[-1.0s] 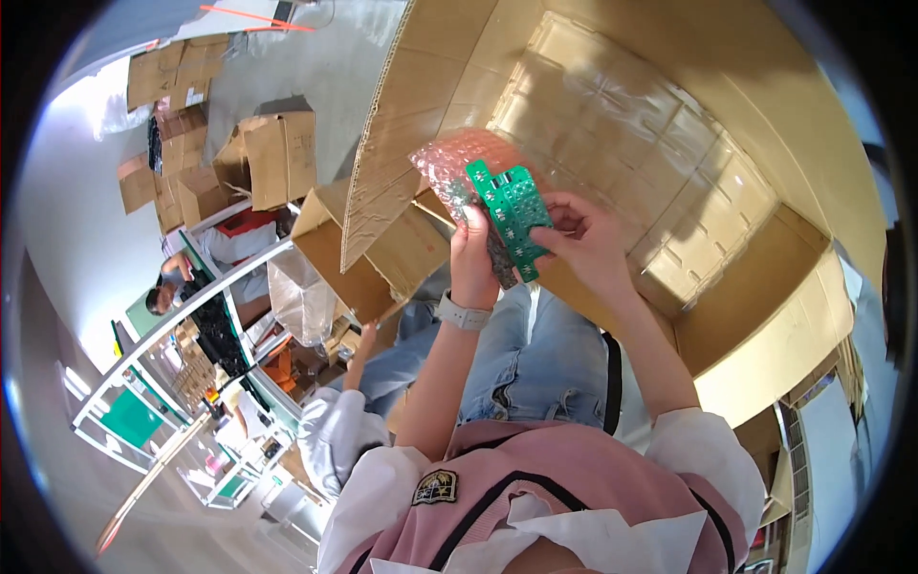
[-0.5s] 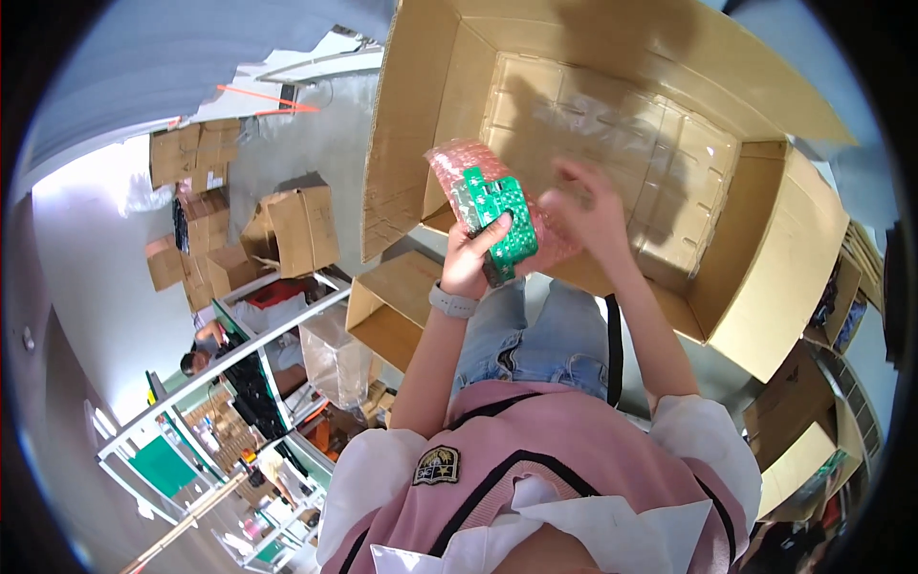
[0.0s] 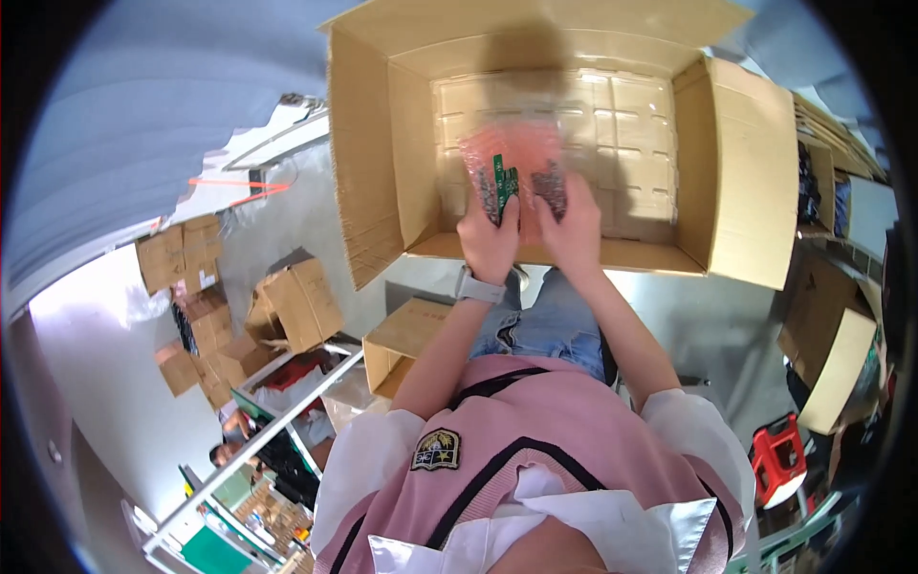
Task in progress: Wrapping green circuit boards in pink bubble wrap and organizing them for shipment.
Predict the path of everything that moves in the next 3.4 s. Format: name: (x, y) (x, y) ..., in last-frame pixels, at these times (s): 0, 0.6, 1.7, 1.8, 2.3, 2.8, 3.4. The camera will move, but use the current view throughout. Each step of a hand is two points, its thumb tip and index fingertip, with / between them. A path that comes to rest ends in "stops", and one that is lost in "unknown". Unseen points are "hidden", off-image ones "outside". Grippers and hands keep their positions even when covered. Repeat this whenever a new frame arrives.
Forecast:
pink bubble-wrapped bundle of circuit boards: (516, 169) (567, 269) (689, 526) (686, 521) (681, 528) (696, 475) (543, 309)
left hand: (511, 199)/(503, 186) (561, 272)/(575, 246) (703, 527)/(703, 517) (698, 525)/(694, 515) (681, 536)/(681, 526) (676, 475)/(687, 458) (520, 324)/(536, 294)
right hand: (540, 196)/(551, 168) (564, 311)/(608, 304) (692, 529)/(681, 529) (689, 525)/(673, 529) (682, 531)/(681, 530) (665, 493)/(697, 502) (613, 345)/(627, 324)

